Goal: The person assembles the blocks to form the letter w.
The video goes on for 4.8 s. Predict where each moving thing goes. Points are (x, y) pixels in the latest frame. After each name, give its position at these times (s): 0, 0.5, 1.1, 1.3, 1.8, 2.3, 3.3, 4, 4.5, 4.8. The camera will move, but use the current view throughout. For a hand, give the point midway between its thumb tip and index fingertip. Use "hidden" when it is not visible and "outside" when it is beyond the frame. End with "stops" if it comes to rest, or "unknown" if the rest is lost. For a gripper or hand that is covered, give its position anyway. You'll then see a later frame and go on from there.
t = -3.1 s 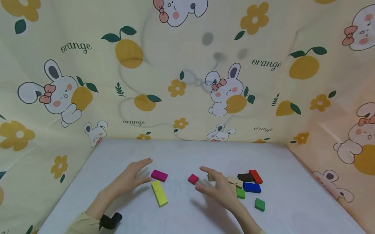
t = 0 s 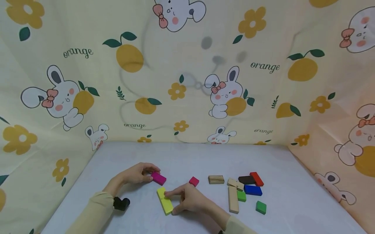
left hand: (161, 174) (162, 174) (162, 175) (161, 174) (162, 175) (162, 176) (162, 174) (170, 193) (171, 199) (171, 199)
right hand: (172, 203) (171, 204) (171, 206) (172, 206) (171, 207) (171, 207) (170, 206) (187, 191) (199, 175) (199, 176)

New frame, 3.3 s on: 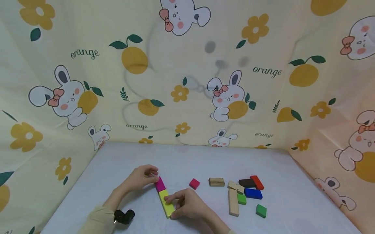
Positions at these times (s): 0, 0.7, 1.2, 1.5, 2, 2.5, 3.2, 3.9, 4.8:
small pink-red square block: (195, 184) (195, 184) (195, 184) (195, 184) (195, 184) (195, 184) (194, 185) (194, 186) (188, 204)
left hand: (163, 175) (171, 194) (172, 200) stops
right hand: (171, 207) (188, 193) (200, 177) (200, 178) (202, 180) (201, 180) (199, 182) (199, 183) (194, 203)

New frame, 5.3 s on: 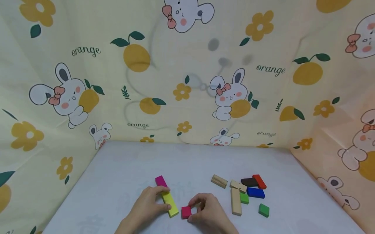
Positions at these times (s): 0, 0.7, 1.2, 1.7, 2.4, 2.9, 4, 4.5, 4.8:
right hand: (192, 211) (188, 214) (187, 214) (186, 214) (189, 207) (207, 190) (226, 177) (223, 179) (222, 179)

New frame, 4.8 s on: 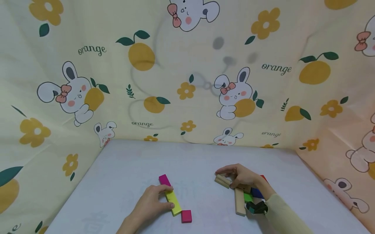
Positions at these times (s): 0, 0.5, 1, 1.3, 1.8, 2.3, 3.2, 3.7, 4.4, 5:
dark-grained wooden block: (223, 181) (223, 181) (223, 182) (223, 181) (223, 181) (217, 178) (202, 199) (196, 201) stops
right hand: (226, 179) (225, 179) (225, 179) (225, 179) (226, 179) (221, 176) (206, 198) (202, 199) stops

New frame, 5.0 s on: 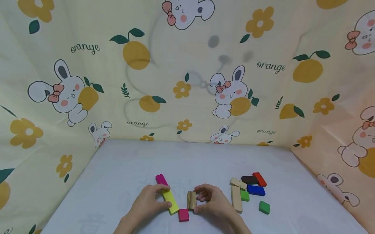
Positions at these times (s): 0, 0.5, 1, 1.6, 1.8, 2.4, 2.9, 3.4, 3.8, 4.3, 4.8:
right hand: (197, 198) (197, 199) (197, 199) (197, 198) (197, 198) (227, 183) (246, 177) (242, 179) stops

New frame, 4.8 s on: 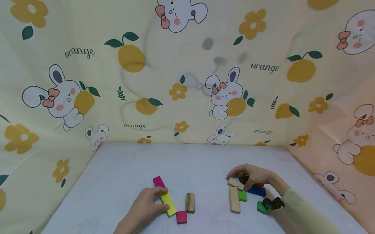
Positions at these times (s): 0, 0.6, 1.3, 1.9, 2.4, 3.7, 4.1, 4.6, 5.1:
pale wooden block with knots: (236, 183) (235, 180) (215, 178) (200, 185) (194, 186) (190, 186) stops
right hand: (239, 182) (238, 177) (218, 176) (203, 183) (200, 182) (196, 182) (196, 183) (196, 183) (210, 174)

